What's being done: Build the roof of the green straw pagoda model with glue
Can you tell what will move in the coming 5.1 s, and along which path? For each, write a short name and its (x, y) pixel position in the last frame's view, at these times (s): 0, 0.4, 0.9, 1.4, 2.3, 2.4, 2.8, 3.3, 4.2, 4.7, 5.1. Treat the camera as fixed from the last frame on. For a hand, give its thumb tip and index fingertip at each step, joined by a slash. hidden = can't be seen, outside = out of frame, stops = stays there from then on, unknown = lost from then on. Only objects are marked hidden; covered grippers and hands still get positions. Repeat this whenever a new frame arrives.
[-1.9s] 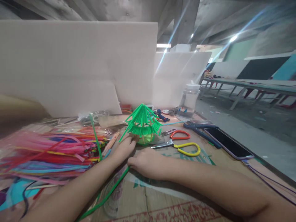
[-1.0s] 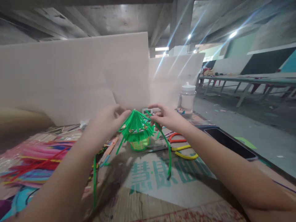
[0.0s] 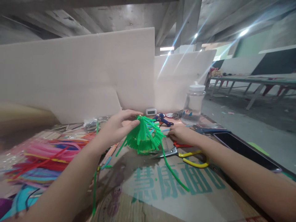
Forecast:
small metal snips: (169, 135) (171, 110) (151, 118) (152, 120) (152, 121) (152, 121) (152, 121) (152, 120) (152, 120) (152, 123) (151, 123)
left hand: (140, 121)/(142, 116) (139, 122)/(143, 118) (137, 122)/(141, 117) (139, 123)/(142, 118) (140, 124)/(144, 120) (140, 124)/(144, 119) (140, 124)/(144, 119) (140, 124)/(144, 119) (139, 123)/(143, 119) (141, 125)/(145, 121) (141, 125)/(146, 121)
right hand: (171, 137)/(170, 140) (172, 112)/(165, 111) (153, 121)/(149, 116) (152, 123)/(148, 120) (153, 123)/(149, 121) (153, 123)/(149, 121) (154, 122)/(149, 120) (151, 123)/(148, 119) (153, 124)/(149, 119) (153, 124)/(148, 121) (154, 124)/(148, 122)

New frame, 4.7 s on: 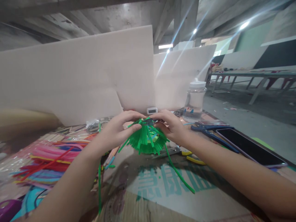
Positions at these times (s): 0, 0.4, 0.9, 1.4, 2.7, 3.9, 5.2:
green straw pagoda model: (147, 136) (147, 136) (146, 136) (147, 136) (145, 135) (138, 133) (142, 134)
long green pipe cleaner: (171, 163) (171, 163) (171, 163) (171, 163) (171, 163) (170, 158) (170, 131)
small metal snips: (153, 121) (152, 122) (152, 122) (152, 122) (156, 115) (165, 127) hidden
left hand: (142, 124)/(146, 120) (142, 124)/(147, 120) (141, 123)/(146, 119) (142, 124)/(146, 119) (140, 122)/(145, 116) (134, 115)/(136, 111) (139, 117)/(140, 113)
right hand: (154, 123)/(149, 120) (155, 123)/(149, 121) (154, 123)/(150, 120) (154, 124)/(149, 121) (156, 119)/(152, 115) (166, 123)/(165, 122) (162, 123)/(163, 119)

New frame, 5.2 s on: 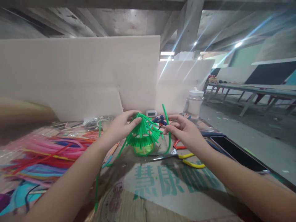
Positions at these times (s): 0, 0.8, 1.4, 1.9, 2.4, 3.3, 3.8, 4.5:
green straw pagoda model: (143, 134) (142, 135) (135, 131) (133, 130) (135, 134) (135, 136) stops
long green pipe cleaner: (169, 134) (170, 151) (167, 164) stops
dark blue hot glue gun: (160, 121) (160, 121) (160, 121) (160, 119) (171, 104) (160, 122) stops
left hand: (142, 118)/(143, 114) (139, 116)/(140, 113) (135, 115)/(138, 112) (131, 114)/(133, 110) (133, 115)/(137, 114) (138, 118)/(140, 117) stops
right hand: (164, 125)/(164, 122) (162, 131)/(164, 136) (167, 127)/(167, 122) (161, 122)/(162, 120) (167, 109)/(168, 107) (158, 128)/(162, 129) (156, 130)/(154, 122) (157, 128)/(157, 126)

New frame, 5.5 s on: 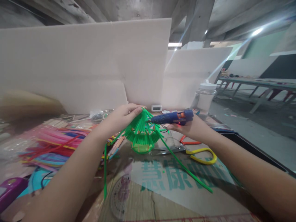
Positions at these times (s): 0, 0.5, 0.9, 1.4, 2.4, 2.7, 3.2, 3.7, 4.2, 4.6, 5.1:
right hand: (164, 127)/(162, 117) (164, 130)/(160, 120) (165, 133)/(160, 121) (167, 131)/(162, 121) (167, 133)/(158, 120) (166, 134)/(158, 120) (166, 135)/(156, 119) (166, 134)/(157, 119) (165, 129)/(163, 121) (166, 126)/(166, 122) (168, 122)/(171, 122)

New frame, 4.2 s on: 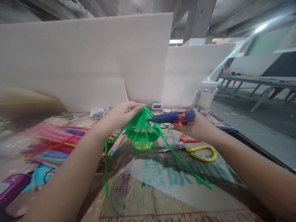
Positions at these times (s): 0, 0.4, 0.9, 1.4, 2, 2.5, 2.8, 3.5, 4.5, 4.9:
long green pipe cleaner: (177, 157) (177, 157) (177, 157) (177, 157) (177, 157) (177, 157) (177, 157) (199, 148) (168, 162) (170, 161)
dark blue hot glue gun: (175, 118) (177, 116) (179, 114) (182, 102) (167, 112) (168, 114) stops
left hand: (145, 107)/(147, 110) (146, 107)/(149, 109) (147, 108)/(150, 110) (143, 107)/(144, 110) (144, 114)/(143, 111) (135, 106)/(136, 106) (132, 112)/(135, 111) (131, 111)/(133, 110) (141, 111)/(143, 108) (142, 112)/(144, 109)
right hand: (166, 127)/(163, 119) (166, 123)/(166, 119) (169, 120)/(171, 120) (175, 106)/(174, 110) (167, 114)/(167, 112) (176, 114)/(177, 117) (169, 137)/(174, 139) (176, 120)/(173, 123) (151, 133)/(153, 141) (150, 132)/(153, 140)

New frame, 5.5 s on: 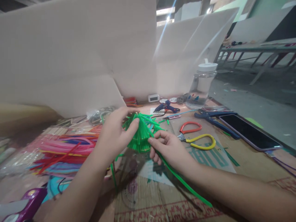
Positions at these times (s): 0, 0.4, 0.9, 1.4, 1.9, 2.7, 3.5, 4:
long green pipe cleaner: (170, 168) (167, 163) (166, 167) (166, 166) (164, 164) (155, 166) (156, 164) (155, 159)
left hand: (137, 119)/(139, 113) (142, 121)/(139, 111) (141, 123)/(139, 112) (139, 121)/(139, 113) (140, 123)/(141, 113) (141, 120)/(143, 113) (143, 121)/(145, 113) (139, 117)/(143, 106)
right hand: (145, 138)/(151, 143) (146, 137)/(151, 142) (145, 137)/(151, 142) (145, 138)/(149, 143) (148, 140)/(152, 141) (150, 130)/(154, 138) (146, 125)/(147, 130) (156, 117)/(155, 123)

